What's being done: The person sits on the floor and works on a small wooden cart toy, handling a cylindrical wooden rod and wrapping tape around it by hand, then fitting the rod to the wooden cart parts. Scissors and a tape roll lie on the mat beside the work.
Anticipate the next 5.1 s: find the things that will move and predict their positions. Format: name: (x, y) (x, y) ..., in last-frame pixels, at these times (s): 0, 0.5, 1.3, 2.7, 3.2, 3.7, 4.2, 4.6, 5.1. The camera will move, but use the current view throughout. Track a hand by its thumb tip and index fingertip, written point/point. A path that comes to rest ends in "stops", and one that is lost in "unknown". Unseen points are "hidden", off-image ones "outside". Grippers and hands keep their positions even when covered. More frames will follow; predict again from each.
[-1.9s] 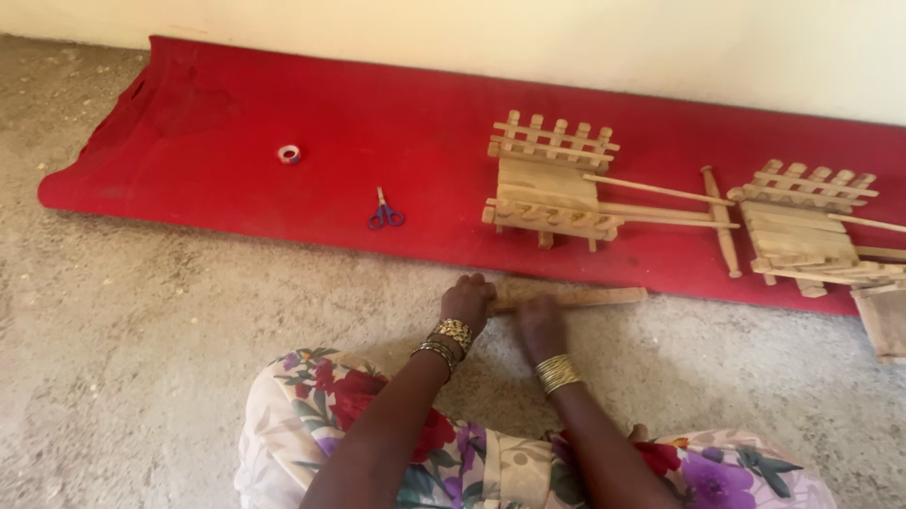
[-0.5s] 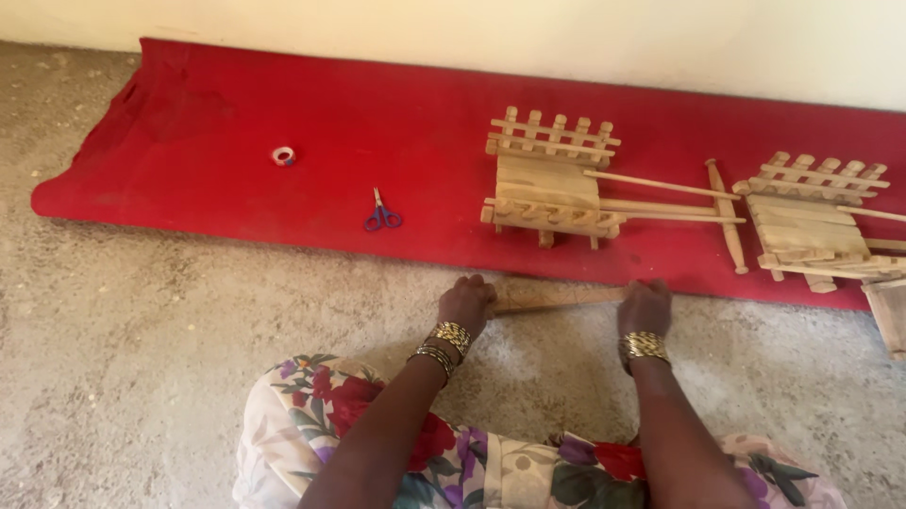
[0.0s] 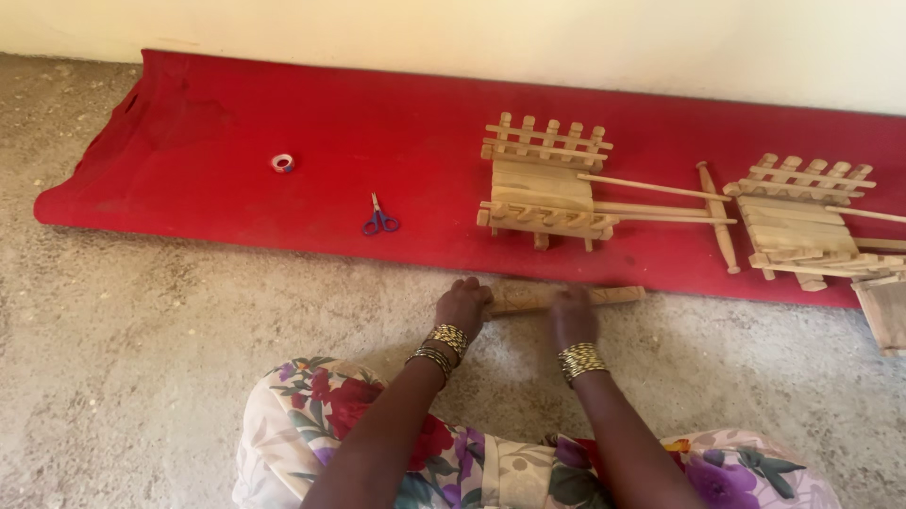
left hand: (489, 313)/(489, 302) (458, 305)/(454, 303) (466, 303)/(468, 297) (480, 318)/(468, 305) (480, 317)/(467, 305) (517, 310)/(521, 287) (502, 309)/(505, 303) (489, 325)/(482, 307) (475, 291)/(466, 276)
right hand: (558, 297)/(559, 292) (546, 294)/(550, 293) (468, 322)/(466, 306) (612, 286)/(611, 288) (509, 314)/(511, 307) (574, 293)/(577, 297) (574, 290)/(576, 294) (511, 316)/(513, 314) (532, 287)/(528, 285)

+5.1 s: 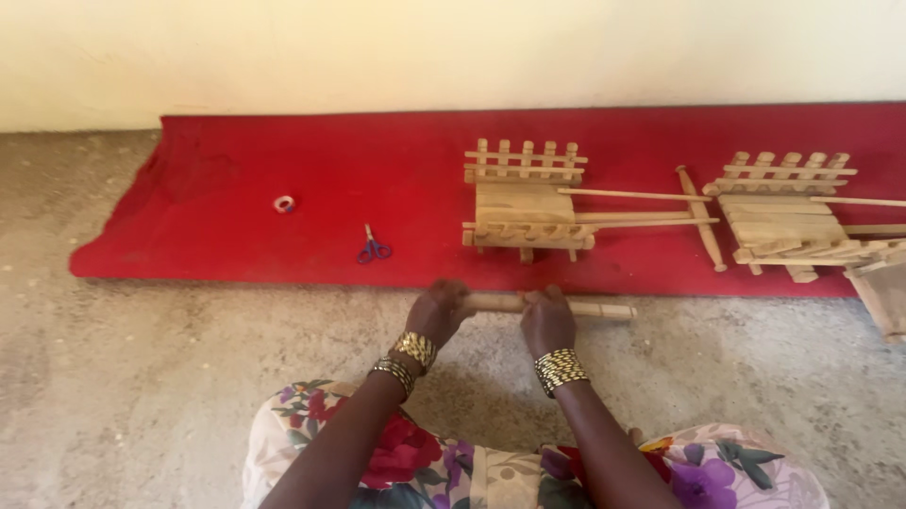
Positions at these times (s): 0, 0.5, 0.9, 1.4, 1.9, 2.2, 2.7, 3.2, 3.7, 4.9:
wooden rod: (538, 305) (520, 263) (494, 258) (497, 270) stops
left hand: (475, 310)/(464, 295) (512, 256)/(509, 233) (480, 248)/(475, 226) (473, 247)/(469, 226) (467, 238)/(460, 220) (468, 246)/(462, 225) (472, 245)/(464, 224) (479, 247)/(471, 223) (474, 244)/(468, 224) (465, 244)/(459, 223)
right hand: (529, 302)/(526, 299) (527, 260)/(527, 245) (504, 264)/(502, 251) (526, 294)/(524, 293) (521, 283)/(513, 284) (554, 283)/(546, 289) (578, 301)/(589, 308) (520, 271)/(517, 266) (521, 274)/(511, 268) (524, 309)/(522, 293)

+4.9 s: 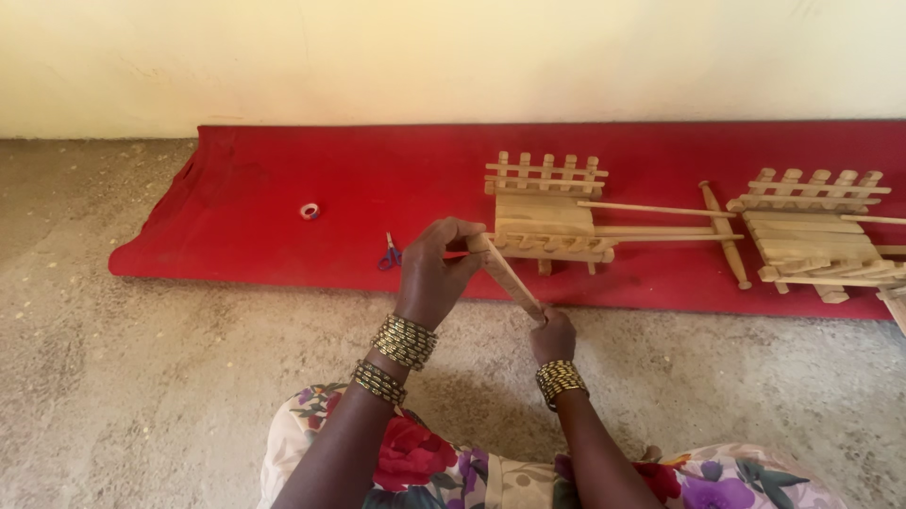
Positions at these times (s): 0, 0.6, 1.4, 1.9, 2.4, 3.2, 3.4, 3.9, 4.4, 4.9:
wooden rod: (512, 283) (497, 269) (493, 265) (507, 279) (499, 272) (502, 276) (499, 270) (500, 279) (499, 278) (500, 285)
left hand: (484, 253)/(479, 232) (479, 255)/(474, 236) (478, 254)/(473, 235) (480, 256)/(476, 235) (475, 240)/(474, 220) (478, 250)/(476, 221) (480, 253)/(486, 228) (465, 245)/(464, 225) (468, 246)/(471, 223) (474, 251)/(472, 232)
right hand: (541, 322)/(539, 305) (504, 289)/(498, 255) (497, 287)/(493, 252) (526, 309)/(531, 284) (502, 312)/(508, 269) (512, 310)/(524, 275) (499, 301)/(512, 260) (510, 327)/(539, 292) (504, 324)/(522, 295) (526, 332)/(535, 307)

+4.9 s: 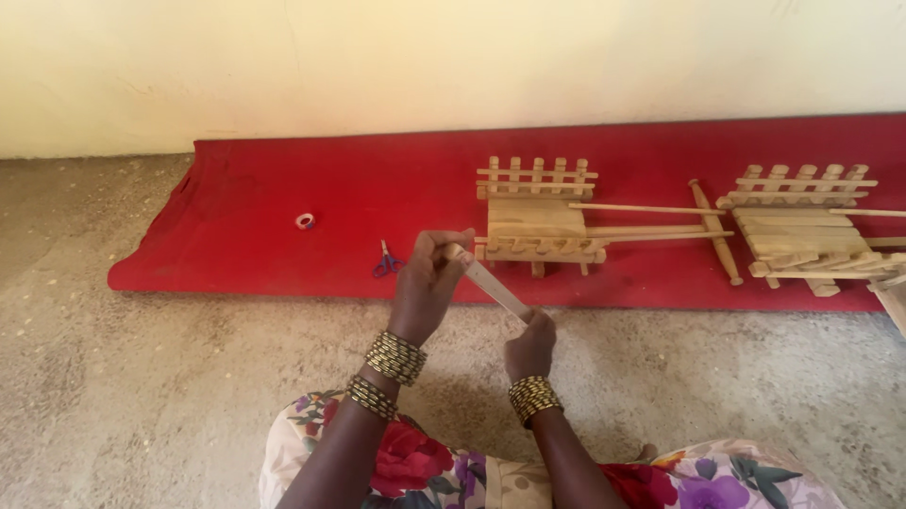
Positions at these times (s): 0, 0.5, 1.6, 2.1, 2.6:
left hand: (467, 255)/(464, 237) (459, 256)/(455, 230) (455, 261)/(447, 247) (452, 262)/(447, 249) (460, 268)/(457, 249)
right hand: (523, 335)/(532, 309) (471, 314)/(491, 272) (492, 305)/(500, 277) (502, 328)/(521, 292) (463, 314)/(491, 271)

